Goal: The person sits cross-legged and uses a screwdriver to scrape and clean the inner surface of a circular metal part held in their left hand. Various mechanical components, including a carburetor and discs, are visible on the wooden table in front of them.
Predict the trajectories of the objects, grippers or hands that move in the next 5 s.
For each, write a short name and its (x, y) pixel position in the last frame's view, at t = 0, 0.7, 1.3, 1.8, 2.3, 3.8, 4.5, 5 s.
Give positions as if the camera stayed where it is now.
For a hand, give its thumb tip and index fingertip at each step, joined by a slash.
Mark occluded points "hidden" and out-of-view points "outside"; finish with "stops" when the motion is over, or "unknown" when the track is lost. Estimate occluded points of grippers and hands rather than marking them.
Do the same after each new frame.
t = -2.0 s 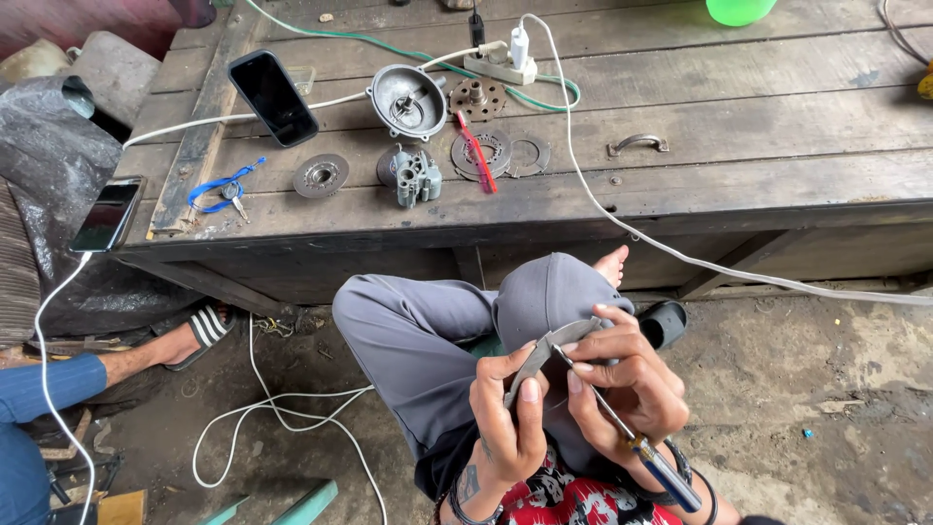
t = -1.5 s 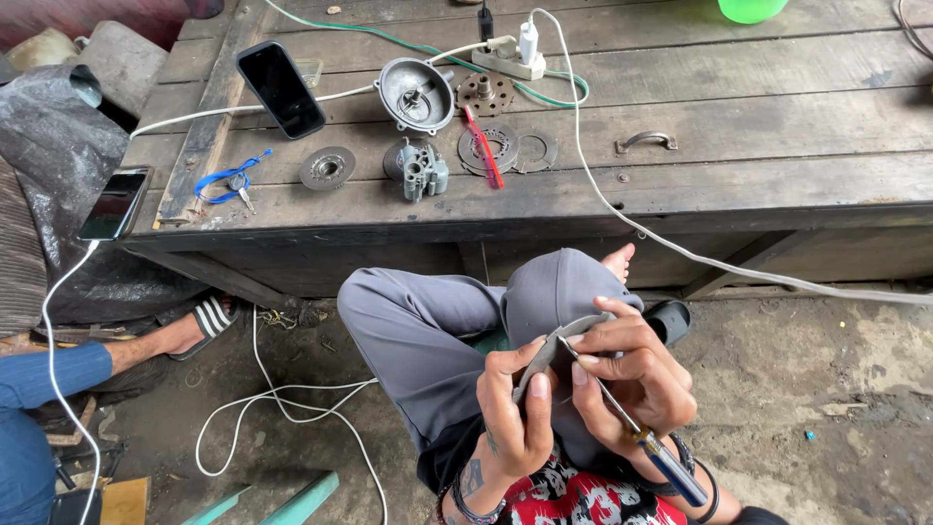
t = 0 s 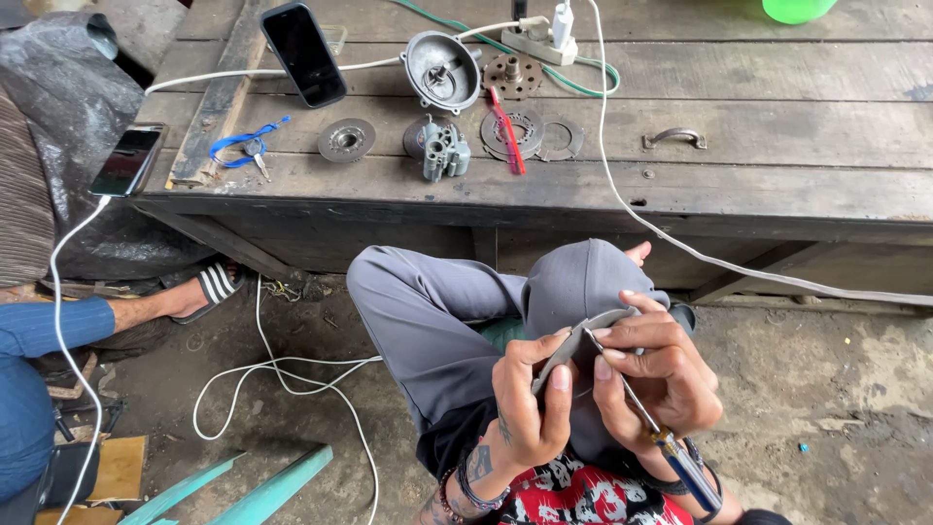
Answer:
blue-handled screwdriver: (656, 432) (657, 434) (662, 439) (663, 432) (660, 438) (717, 381) (722, 378) (729, 368)
left hand: (559, 373)/(562, 338) (561, 369)/(562, 332) (561, 365)/(565, 333) (563, 369)/(563, 334) (559, 365)/(564, 333) (549, 356)/(562, 325) (571, 363)/(594, 298) (568, 354)/(599, 303)
right hand: (608, 358)/(615, 369) (607, 357)/(614, 368) (609, 362)/(616, 373) (614, 353)/(620, 367) (607, 367)/(609, 368) (650, 360)/(608, 340) (644, 355)/(610, 337) (650, 351)/(610, 339)

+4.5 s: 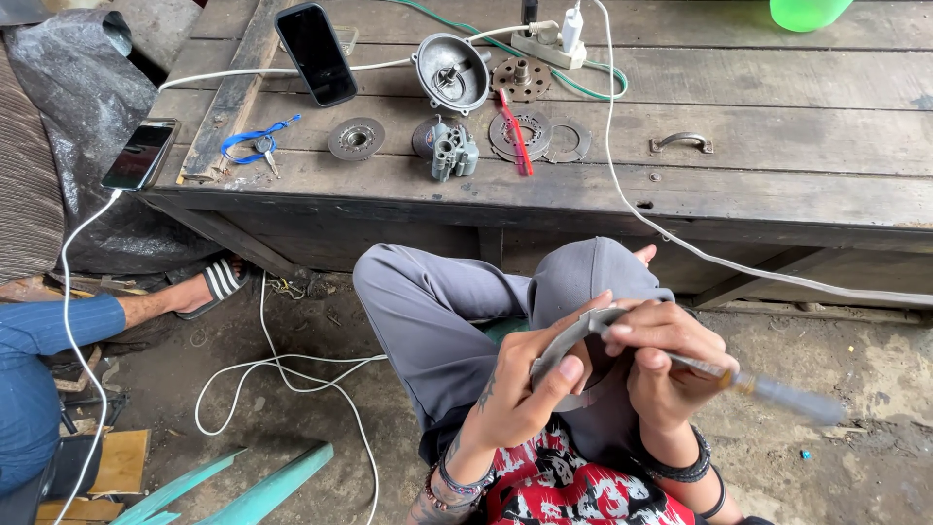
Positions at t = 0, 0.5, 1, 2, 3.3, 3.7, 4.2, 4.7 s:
blue-handled screwdriver: (727, 378) (734, 368) (720, 377) (719, 379) (737, 362) (741, 369) (741, 371) (738, 377)
right hand: (651, 353)/(616, 336) (657, 349)/(617, 338) (650, 345)/(628, 334) (645, 346)/(623, 338) (646, 329)/(631, 328) (646, 335)/(632, 336) (644, 338)/(629, 338) (640, 341)/(634, 347)

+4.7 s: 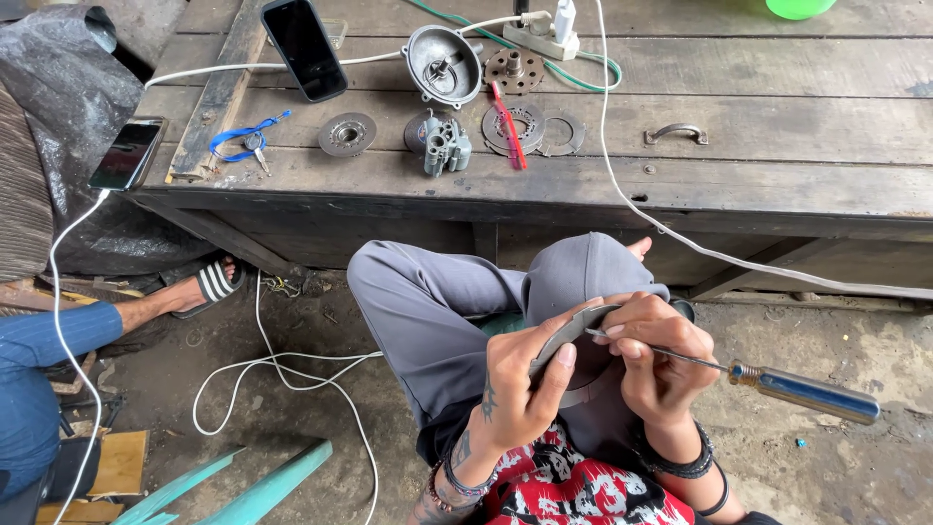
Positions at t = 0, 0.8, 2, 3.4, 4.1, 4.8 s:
blue-handled screwdriver: (733, 372) (740, 371) (736, 390) (741, 392) stops

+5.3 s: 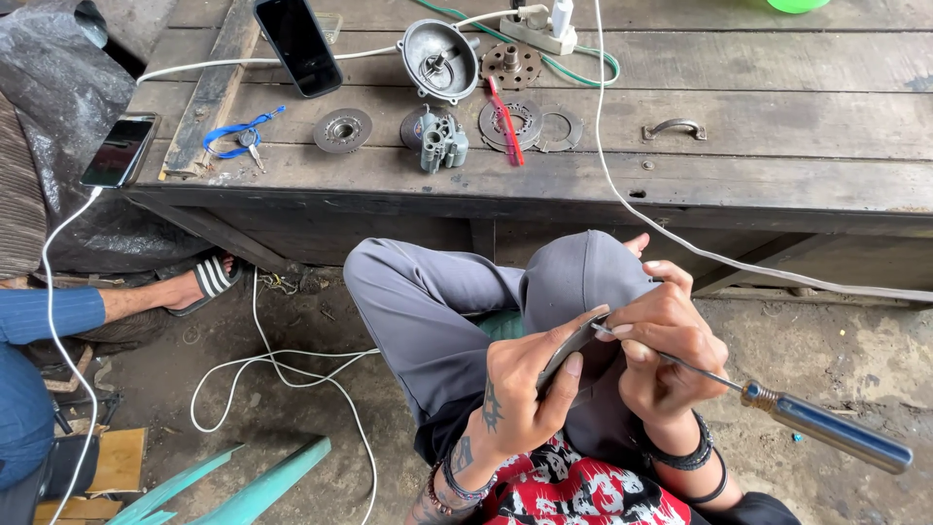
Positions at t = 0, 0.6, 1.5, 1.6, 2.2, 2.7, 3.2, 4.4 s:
grey metal clutch ring: (574, 341) (576, 340) (576, 337) (578, 337) (580, 335) (575, 340) (582, 321) (577, 325)
blue-handled screwdriver: (749, 392) (749, 394) (744, 393) (746, 393) (737, 397) (750, 371) (761, 403) (728, 387)
left hand: (576, 355)/(598, 311) (577, 355)/(600, 311) (576, 352)/(597, 311) (579, 352)/(600, 308) (575, 349)/(598, 309) (560, 328)/(565, 296) (553, 322)/(562, 293) (566, 334)/(580, 304)
right hand: (646, 339)/(634, 335) (649, 340)/(628, 338) (644, 343)/(631, 336) (643, 344)/(630, 337) (641, 350)/(625, 345) (662, 332)/(650, 334) (669, 362)/(661, 357) (632, 329)/(623, 322)

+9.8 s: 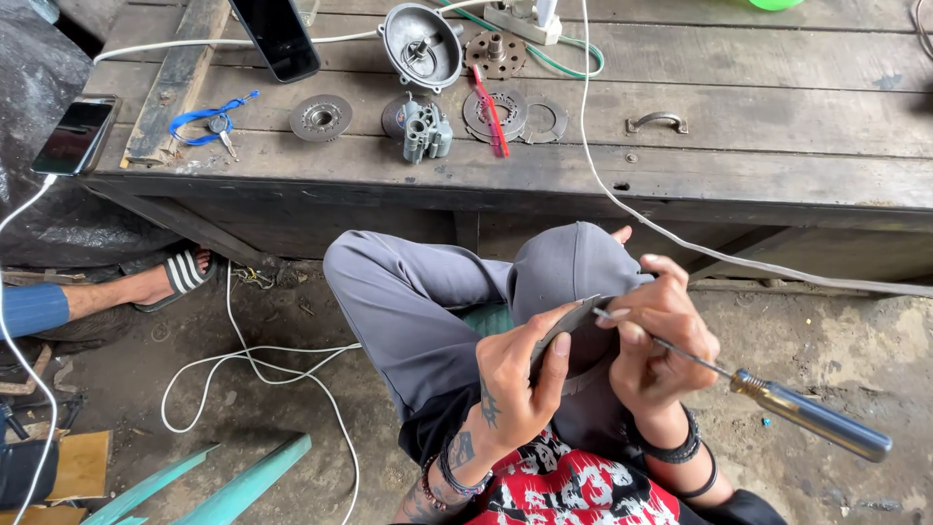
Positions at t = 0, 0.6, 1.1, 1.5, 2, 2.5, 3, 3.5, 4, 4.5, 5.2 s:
grey metal clutch ring: (571, 324) (573, 320) (570, 320) (565, 335) (561, 333) (558, 331) (569, 316) (582, 320) (625, 383) (679, 471) (592, 380)
blue-handled screwdriver: (736, 379) (730, 382) (730, 373) (721, 417) (651, 406) (651, 399) (652, 394) (734, 386) (877, 351) outside (811, 335)
left hand: (564, 337)/(577, 306) (562, 335)/(576, 304) (559, 333)/(575, 302) (535, 324)/(556, 299) (533, 318)/(554, 292) (530, 312)/(536, 270) (582, 386)/(536, 253) (564, 340)/(551, 257) (583, 404)/(635, 342) (629, 513)/(670, 377) (489, 414)/(560, 266)
right hand: (639, 322)/(626, 321) (634, 327)/(621, 325) (634, 325)/(621, 326) (664, 364)/(641, 345) (624, 349)/(614, 324) (622, 327)/(616, 314) (629, 337)/(619, 306) (688, 331)/(646, 315) (770, 280)/(785, 262) outside/(743, 461) (641, 381)/(590, 353)

